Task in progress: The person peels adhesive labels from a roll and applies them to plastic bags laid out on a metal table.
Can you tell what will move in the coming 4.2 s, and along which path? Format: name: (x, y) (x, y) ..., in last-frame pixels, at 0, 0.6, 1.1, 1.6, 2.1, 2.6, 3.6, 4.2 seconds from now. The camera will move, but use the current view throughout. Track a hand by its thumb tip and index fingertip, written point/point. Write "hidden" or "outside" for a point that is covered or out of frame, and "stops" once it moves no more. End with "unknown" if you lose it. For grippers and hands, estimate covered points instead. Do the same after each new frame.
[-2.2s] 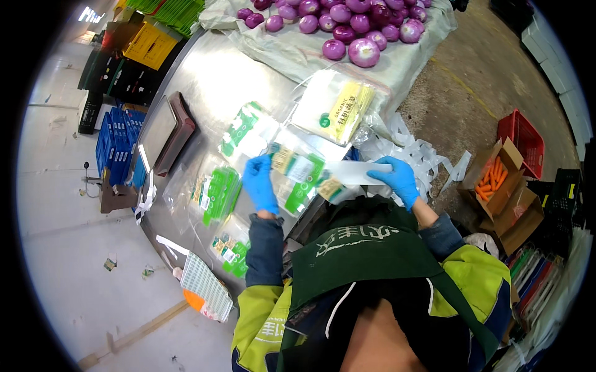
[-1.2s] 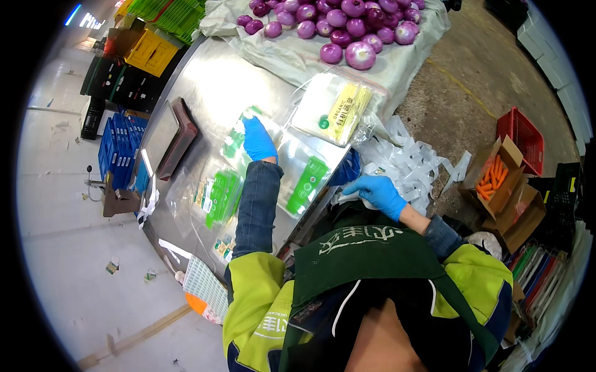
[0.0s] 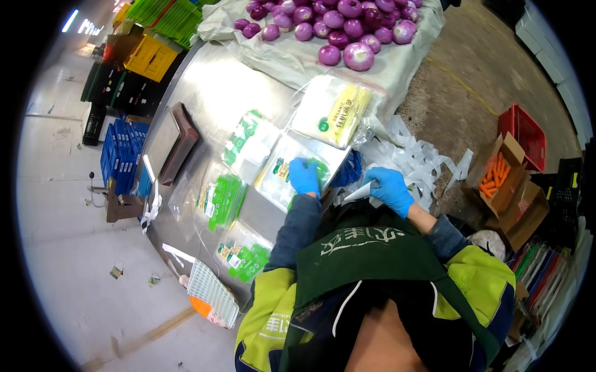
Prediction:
long white strip of labels: (358, 193) (360, 190) (348, 182) (358, 191) (359, 188) (345, 175) (355, 195) (355, 173)
printed adhesive label: (343, 195) (357, 197) (285, 167) (281, 172) hidden hidden hidden hidden
printed adhesive label: hidden hidden (346, 203) (326, 191) (306, 178) (285, 165) hidden hidden
printed adhesive label: hidden hidden hidden hidden hidden (327, 189) hidden (299, 172)
clear plastic bag with green print: hidden (293, 175) (293, 175) (293, 175) (253, 145) (249, 143) hidden hidden
clear plastic bag with green print: hidden hidden hidden hidden (298, 180) (298, 180) (254, 144) (249, 142)
left hand: (318, 162)/(307, 162) (309, 165)/(307, 151) (273, 164)/(268, 165) (315, 163)/(304, 162) (272, 139)/(261, 123) (265, 162)/(265, 163) (259, 145)/(258, 145) (279, 167)/(280, 164)
right hand: (373, 185)/(366, 181) (358, 180)/(367, 175) (363, 179)/(369, 172) (376, 184)/(366, 181) (370, 183)/(362, 180) (358, 180)/(366, 173) (359, 192)/(353, 187) (366, 176)/(372, 165)

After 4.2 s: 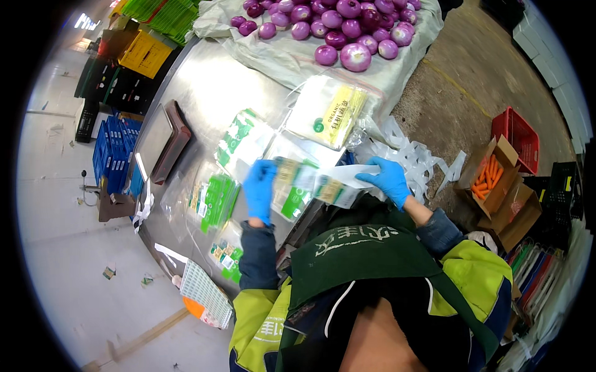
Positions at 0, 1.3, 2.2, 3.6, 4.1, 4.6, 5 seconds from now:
long white strip of labels: (349, 175) (354, 188) (354, 196) (351, 186) (342, 184) (412, 133) (380, 176)
printed adhesive label: hidden hidden hidden (346, 194) (288, 170) (273, 171) hidden
printed adhesive label: hidden hidden hidden hidden (325, 194) (335, 192) (343, 190)
clear plastic bag with green print: hidden hidden hidden (286, 178) (286, 178) (286, 178) (252, 152)
left hand: (273, 169)/(274, 165) (306, 160)/(301, 143) (308, 166)/(286, 154) (340, 185)/(343, 182) (276, 173)/(276, 173) (308, 165)/(292, 161) (265, 163)/(266, 164)
right hand: (361, 177)/(366, 167) (362, 180)/(360, 176) (366, 186)/(353, 180) (356, 170)/(342, 150) (355, 183)/(353, 175) (423, 135)/(407, 119) (395, 177)/(378, 165)

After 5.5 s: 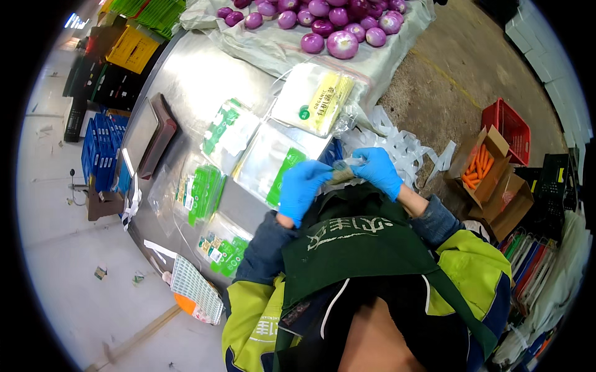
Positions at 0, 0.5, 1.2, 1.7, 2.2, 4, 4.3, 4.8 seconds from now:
long white strip of labels: (348, 167) (347, 169) (341, 180) (343, 162) (342, 168) (329, 173) (333, 185) (336, 182)
printed adhesive label: (341, 174) (263, 161) hidden hidden hidden hidden hidden hidden
printed adhesive label: hidden hidden hidden (330, 166) (262, 157) hidden hidden hidden
printed adhesive label: hidden hidden hidden hidden hidden (290, 168) (264, 159) hidden
clear plastic bag with green print: (270, 166) (270, 166) (231, 133) (230, 131) hidden hidden hidden hidden
left hand: (325, 176)/(323, 167) (274, 156)/(251, 151) (229, 116)/(223, 102) (312, 167)/(311, 162) (271, 153)/(253, 151) (282, 170)/(281, 169) (272, 163)/(250, 154) (287, 152)/(283, 156)
right hand: (347, 165)/(353, 160) (358, 165)/(340, 150) (348, 173)/(340, 169) (343, 159)/(354, 159) (351, 164)/(340, 156) (348, 181)/(348, 176) (338, 179)/(327, 176) (343, 184)/(331, 174)

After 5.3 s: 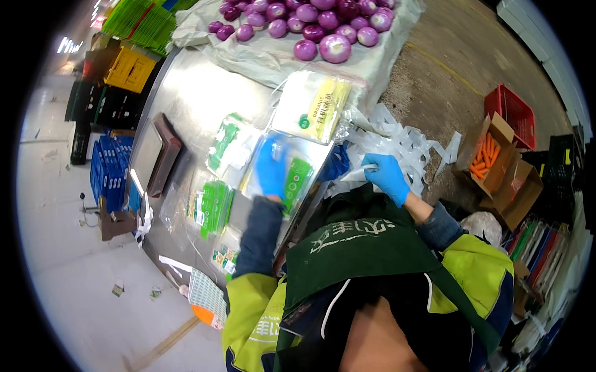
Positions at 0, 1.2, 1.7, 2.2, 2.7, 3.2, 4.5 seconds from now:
long white strip of labels: (356, 175) (344, 178) (344, 192) (346, 184) (349, 170) (345, 176) (348, 176)
printed adhesive label: hidden (256, 168) (268, 175) (267, 176) (265, 177) (265, 175) hidden
printed adhesive label: hidden hidden hidden hidden hidden (340, 180) (268, 172)
clear plastic bag with green print: (284, 179) (284, 179) (284, 179) (235, 153) (273, 178) (276, 177) hidden
left hand: (286, 148)/(282, 135) (245, 168)/(242, 167) (299, 164)/(285, 162) (210, 138)/(209, 134) (342, 181)/(347, 172) (286, 184)/(281, 181) (301, 164)/(284, 161)
right hand: (366, 172)/(364, 168) (349, 173)/(352, 163) (350, 189)/(337, 180) (350, 181)/(339, 175) (372, 155)/(354, 136) (352, 169)/(349, 164) (354, 175)/(347, 168)

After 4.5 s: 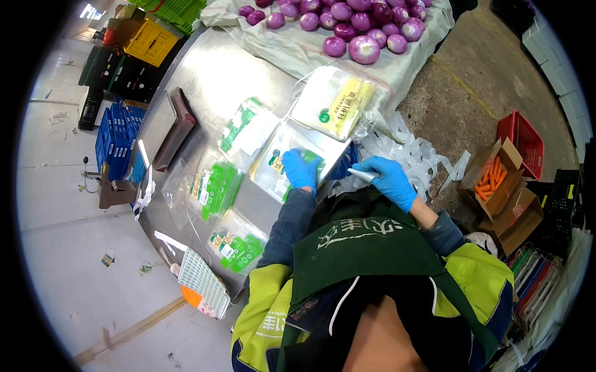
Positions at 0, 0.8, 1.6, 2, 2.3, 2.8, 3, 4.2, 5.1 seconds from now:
long white strip of labels: (360, 175) (374, 168) (456, 207) (494, 211) (519, 147) (488, 167) (481, 167) (360, 157) (324, 176)
printed adhesive label: hidden hidden hidden hidden hidden hidden hidden (330, 176) (277, 168)
left hand: (313, 158)/(297, 152) (355, 166)/(365, 160) (413, 100)/(417, 91) (427, 80)/(439, 75) (429, 44)/(444, 33) outside outside (332, 173)/(338, 165) (265, 169)/(266, 168)
right hand: (366, 174)/(361, 167) (387, 165)/(372, 145) unknown

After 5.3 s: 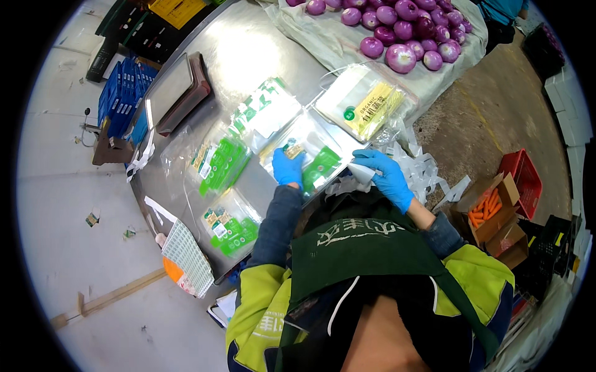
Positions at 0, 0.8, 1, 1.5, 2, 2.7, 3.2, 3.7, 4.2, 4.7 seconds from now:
long white strip of labels: (361, 172) (375, 171) (381, 162) (370, 165) (363, 183) (374, 172) (371, 172) (366, 173) (365, 174) (373, 172)
printed adhesive label: hidden hidden hidden (367, 162) (300, 153) hidden hidden hidden hidden hidden
printed adhesive label: hidden hidden hidden hidden hidden hidden (350, 166) (296, 147) (292, 150) hidden
clear plastic bag with green print: (305, 158) (297, 139) (294, 137) (272, 111) hidden hidden hidden hidden hidden hidden
clear plastic bag with green print: hidden hidden hidden (309, 161) (309, 161) (275, 112) (278, 111) hidden hidden hidden
clear plastic bag with green print: hidden hidden hidden hidden hidden (320, 153) (320, 153) (320, 153) (320, 153) (264, 115)
left hand: (298, 152)/(283, 149) (307, 135)/(306, 136) (302, 130)/(304, 131) (326, 134)/(326, 121) (294, 149)/(282, 144) (270, 109)/(267, 109) (334, 160)/(334, 152) (308, 148)/(289, 133) (326, 150)/(317, 146) (216, 103)/(215, 104)
right hand: (370, 172)/(360, 163) (383, 163)/(377, 155) (387, 158)/(389, 152) (376, 155)/(373, 151) (376, 172)/(372, 162) (383, 169)/(374, 158) (377, 168)/(381, 170) (377, 177)/(367, 160) (375, 171)/(367, 163) (373, 168)/(379, 165)

